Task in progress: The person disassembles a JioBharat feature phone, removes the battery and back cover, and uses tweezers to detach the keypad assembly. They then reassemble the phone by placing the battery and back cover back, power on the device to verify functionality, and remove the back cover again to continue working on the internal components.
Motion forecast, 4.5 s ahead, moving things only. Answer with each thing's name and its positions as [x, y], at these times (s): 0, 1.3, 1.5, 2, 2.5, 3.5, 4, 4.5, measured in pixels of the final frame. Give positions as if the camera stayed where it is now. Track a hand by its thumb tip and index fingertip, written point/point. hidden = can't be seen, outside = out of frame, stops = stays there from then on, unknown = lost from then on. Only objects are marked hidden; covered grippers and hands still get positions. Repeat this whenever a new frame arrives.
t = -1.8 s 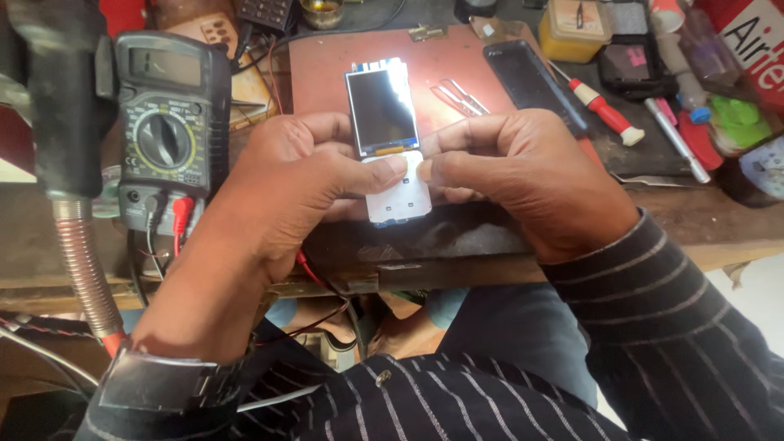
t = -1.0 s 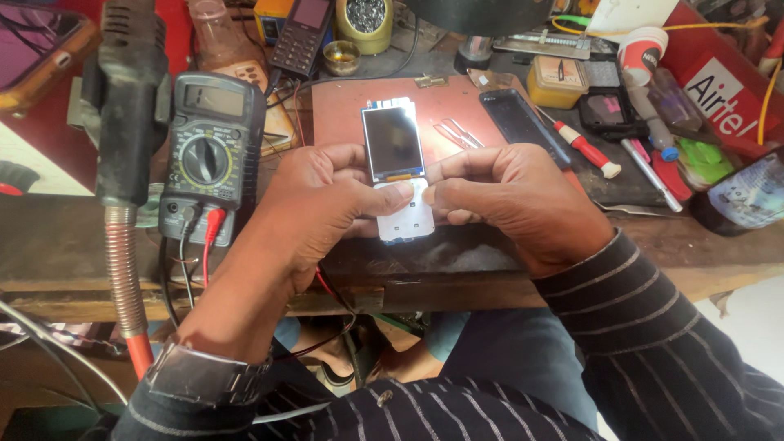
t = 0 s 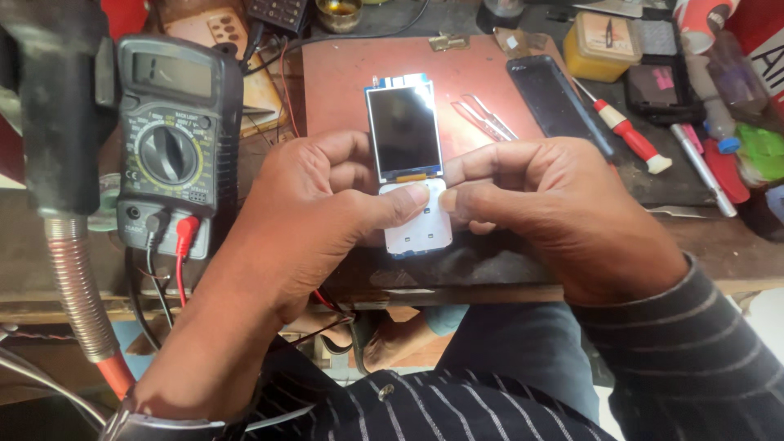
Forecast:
phone circuit board with screen and white keypad sheet: [408, 167] [417, 177] [418, 177] [422, 177] [423, 178] [415, 175] stops
left hand: [417, 201]/[416, 174] [430, 204]/[426, 182] [423, 211]/[420, 186] [434, 207]/[429, 187] [433, 209]/[428, 191] [429, 207]/[426, 182] stops
right hand: [459, 201]/[444, 188] [455, 224]/[441, 101] [446, 239]/[436, 86] [428, 77]/[402, 88] [424, 79]/[402, 83] [477, 147]/[458, 129] [470, 154]/[455, 136] [470, 153]/[456, 134]

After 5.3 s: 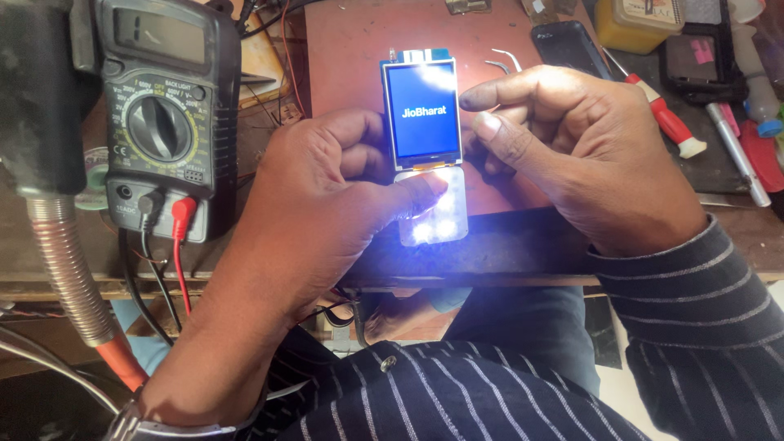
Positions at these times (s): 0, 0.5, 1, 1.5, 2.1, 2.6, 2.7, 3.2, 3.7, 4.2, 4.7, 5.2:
phone circuit board with screen and white keypad sheet: [424, 149] [424, 148] [426, 146] [422, 148] [421, 149] [430, 140] [436, 139] [435, 145] [437, 144] [432, 138] stops
left hand: [435, 186]/[433, 154] [436, 186]/[434, 156] [435, 183]/[425, 159] [433, 184]/[431, 156] [433, 183]/[429, 161] [443, 175]/[439, 147] [456, 170]/[444, 147] [450, 180]/[445, 153] [448, 180]/[444, 153] [445, 176]/[438, 149] stops
right hand: [481, 131]/[467, 107] [482, 131]/[469, 105] [483, 129]/[469, 105] [481, 131]/[466, 108] [474, 134]/[461, 106] [464, 164]/[440, 138] [463, 171]/[435, 133] [469, 189]/[437, 142] [475, 187]/[441, 139] [487, 188]/[454, 128] [481, 181]/[448, 131] [479, 183]/[447, 127]

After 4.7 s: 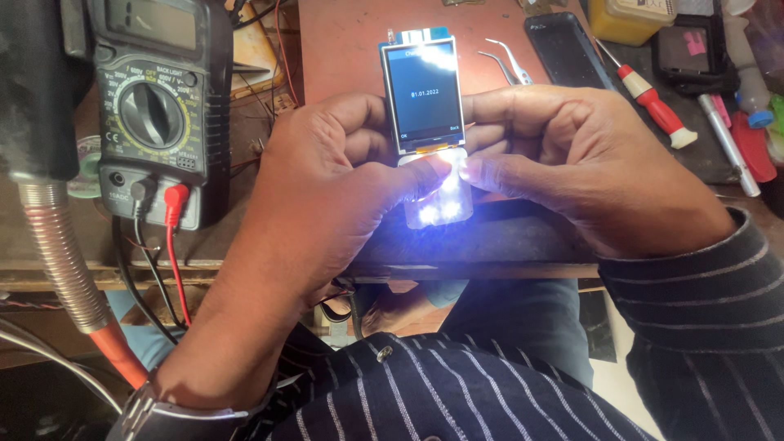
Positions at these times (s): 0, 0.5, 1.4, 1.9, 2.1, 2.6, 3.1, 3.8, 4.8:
left hand: [439, 165]/[437, 136] [439, 166]/[436, 137] [437, 166]/[436, 134] [437, 166]/[436, 134] [441, 164]/[438, 129] [437, 165]/[434, 131] [438, 163]/[435, 127] [439, 160]/[432, 134] [437, 164]/[424, 148]

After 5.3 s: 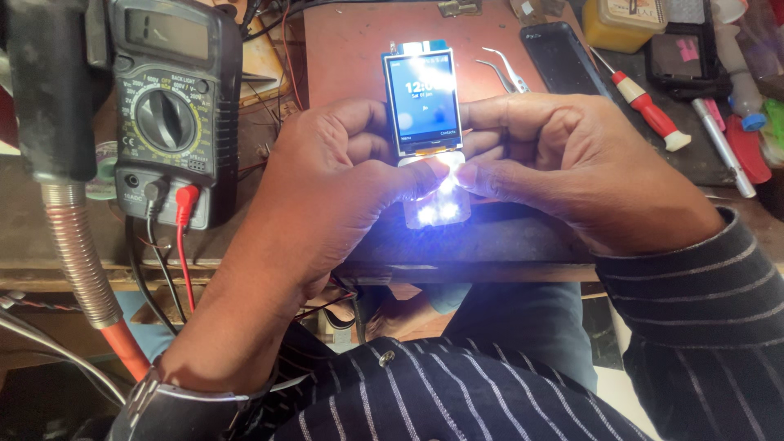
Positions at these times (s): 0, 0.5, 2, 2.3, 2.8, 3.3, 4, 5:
phone circuit board with screen and white keypad sheet: [425, 135] [426, 134] [429, 133] [429, 133] [427, 131] [429, 134] [412, 111] [357, 113]
left hand: [439, 167]/[433, 141] [440, 167]/[431, 141] [441, 169]/[431, 146] [440, 169]/[435, 140] [441, 166]/[437, 134] [446, 169]/[427, 71] [400, 136]/[388, 61] [285, 35]/[367, 45]
right hand: [470, 181]/[438, 126] [470, 179]/[438, 127] [476, 173]/[450, 127] [477, 175]/[448, 128] [466, 172]/[432, 125] [476, 155]/[445, 94] [489, 107]/[482, 65] [719, 63]/[706, 65]

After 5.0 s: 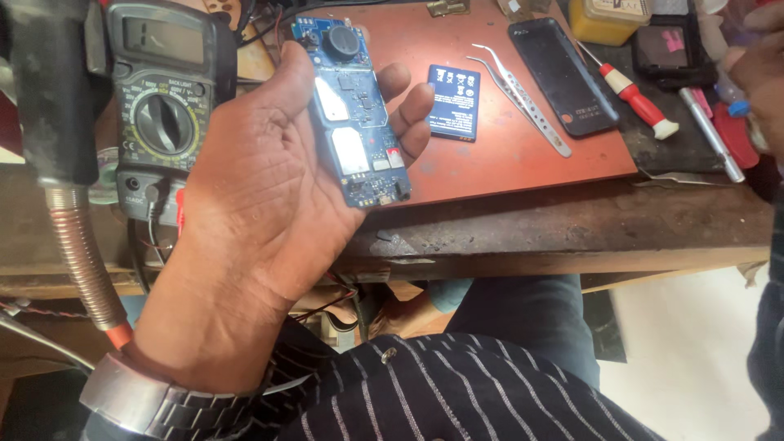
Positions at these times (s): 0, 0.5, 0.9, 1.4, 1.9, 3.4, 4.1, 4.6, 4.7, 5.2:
phone circuit board with screen and white keypad sheet: [352, 114] [343, 115] [361, 122] [376, 128] [366, 130] [388, 130] [392, 125] [402, 150] [420, 157] [420, 130]
black front housing with keypad: [669, 39] [669, 39] [669, 39] [669, 39] [667, 37] [559, 70] stops
black rear housing frame: hidden hidden hidden hidden hidden [671, 38] [612, 94] [552, 151] [473, 148] [423, 117]
left hand: [278, 40]/[359, 48] [265, 46]/[356, 41] [287, 45]/[378, 50] [310, 46]/[395, 58] [290, 46]/[383, 59] [314, 53]/[405, 64] [333, 67]/[399, 58] [346, 57]/[437, 90] [373, 62]/[454, 98] [369, 40]/[448, 58]
right hand: [709, 55]/[697, 57] [656, 81]/[677, 61] [670, 77]/[689, 61] [683, 90]/[695, 68] [670, 81]/[671, 58] [659, 82]/[727, 44] [699, 71]/[715, 76] [616, 63]/[629, 107] [554, 62]/[580, 114] [444, 36]/[432, 57]

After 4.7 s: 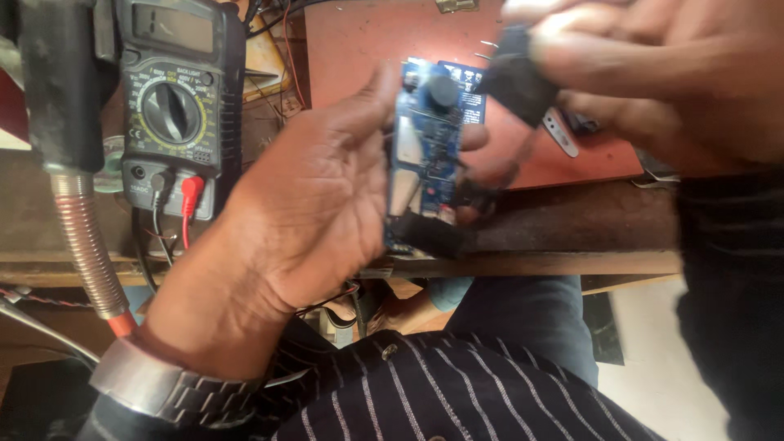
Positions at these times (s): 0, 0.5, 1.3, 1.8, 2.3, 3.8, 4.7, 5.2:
phone circuit board with screen and white keypad sheet: [425, 153] [426, 127] [396, 115] [370, 102] [418, 63] [393, 118] [405, 146] [392, 149]
black front housing with keypad: [586, 120] [586, 120] [586, 120] [586, 120] [586, 120] [580, 65] [570, 53] [521, 55]
black rear housing frame: [478, 147] [428, 114] [396, 110] [368, 92] [419, 68] [393, 122] [405, 149] [393, 152]
left hand: [381, 56]/[461, 95] [377, 35]/[456, 55] [338, 28]/[417, 45] [306, 23]/[364, 8] [318, 24]/[362, 4] [312, 28]/[396, 41] [454, 82]/[457, 82] [435, 103]/[443, 93]
right hand: [562, 61]/[586, 115] [453, 32]/[440, 53] [432, 59]/[434, 32] [391, 195]/[423, 96] [452, 115]/[472, 87] [577, 116]/[639, 63] [679, 22]/outside [543, 34]/outside

